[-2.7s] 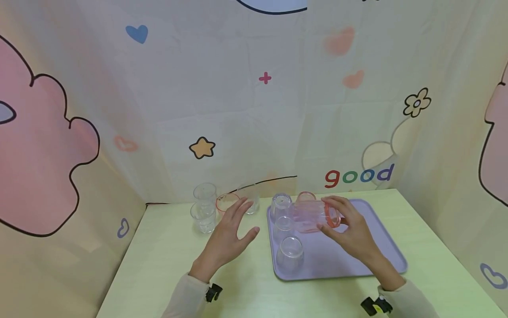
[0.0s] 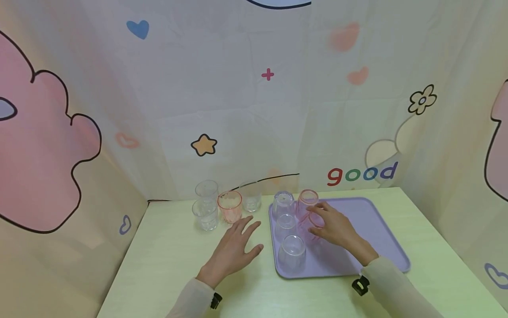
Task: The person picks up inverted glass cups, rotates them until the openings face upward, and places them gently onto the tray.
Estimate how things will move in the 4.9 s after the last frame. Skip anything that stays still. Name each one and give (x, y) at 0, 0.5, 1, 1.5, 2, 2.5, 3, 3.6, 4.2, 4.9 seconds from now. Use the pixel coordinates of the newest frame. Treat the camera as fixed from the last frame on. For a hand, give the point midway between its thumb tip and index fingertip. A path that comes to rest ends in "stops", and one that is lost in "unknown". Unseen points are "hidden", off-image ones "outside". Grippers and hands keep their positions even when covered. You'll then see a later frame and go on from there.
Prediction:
right hand: (307, 215) (306, 217) (305, 217) (305, 214) (306, 209) (301, 209) (297, 209) (292, 209) (287, 212) (277, 219)

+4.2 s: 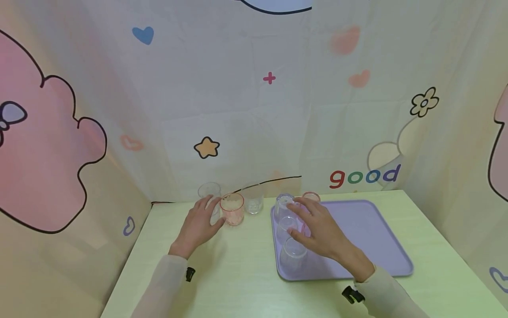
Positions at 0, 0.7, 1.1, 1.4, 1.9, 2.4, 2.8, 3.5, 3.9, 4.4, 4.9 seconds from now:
clear faceted glass cup: (209, 216) (209, 216) (209, 216) (209, 216) (209, 216) (209, 216) (209, 216) (209, 217) (209, 216) (213, 211) (227, 207)
right hand: (288, 214) (278, 220) (277, 222) (277, 223) (282, 222) (290, 221) (302, 221) (306, 221) (299, 219) (290, 215) (285, 212)

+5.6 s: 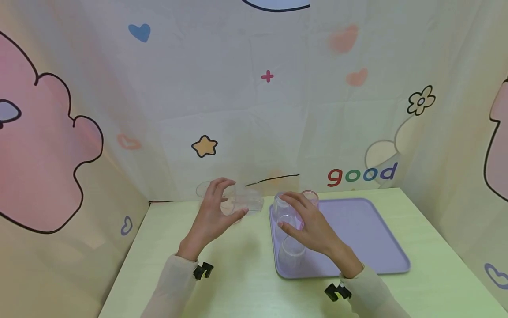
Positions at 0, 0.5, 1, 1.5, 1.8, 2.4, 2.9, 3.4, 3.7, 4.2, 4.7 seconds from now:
clear faceted glass cup: (242, 200) (251, 198) (261, 200) (268, 202) (271, 203) (280, 206) (289, 210) (300, 216) (311, 220) (324, 229) (331, 238)
left hand: (244, 194) (250, 193) (254, 192) (260, 194) (262, 195) (270, 197) (273, 200) (274, 210) (273, 216) (273, 226) (274, 235)
right hand: (281, 207) (280, 204) (281, 200) (281, 197) (281, 198) (288, 201) (297, 205) (310, 209) (315, 211) (323, 219) (326, 229)

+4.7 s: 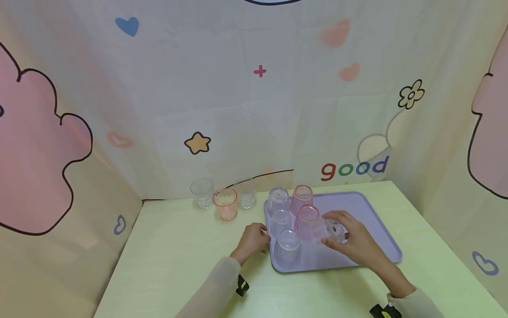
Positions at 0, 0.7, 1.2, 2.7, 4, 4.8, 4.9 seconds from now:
clear faceted glass cup: (325, 231) (326, 233) (322, 239) (314, 246) (318, 241) stops
left hand: (269, 230) (269, 232) (269, 233) (269, 233) (266, 226) (242, 207) (239, 205)
right hand: (320, 223) (322, 226) (317, 230) (308, 236) (301, 225) (287, 222) (285, 222)

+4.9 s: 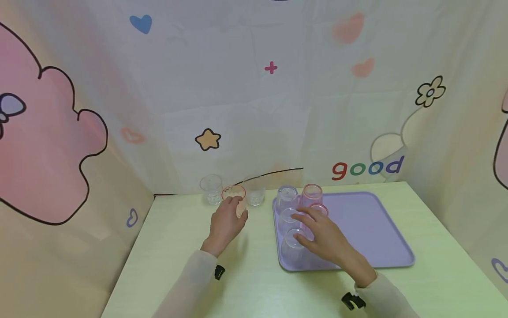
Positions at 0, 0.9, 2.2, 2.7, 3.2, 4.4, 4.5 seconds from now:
peach-tinted glass cup: (234, 198) (234, 198) (235, 200) (234, 195) (246, 191) (264, 192) (268, 193)
left hand: (248, 202) (245, 192) (244, 190) (243, 186) (247, 186) (257, 187) (258, 188)
right hand: (294, 221) (279, 222) (276, 220) (273, 214) (275, 207) (287, 190) (286, 190)

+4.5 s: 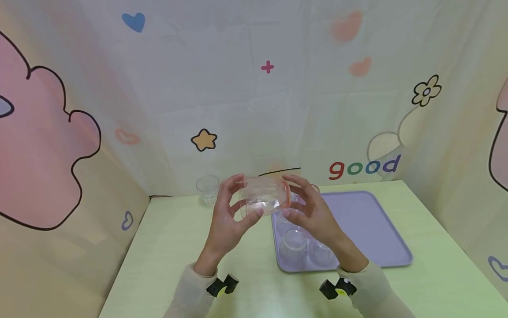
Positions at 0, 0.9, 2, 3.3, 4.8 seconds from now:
peach-tinted glass cup: (266, 195) (280, 205) (299, 206) (328, 188) (337, 183)
left hand: (256, 190) (266, 197) (268, 193) (273, 215) (275, 232)
right hand: (284, 192) (287, 197) (306, 198) (330, 184) (335, 177)

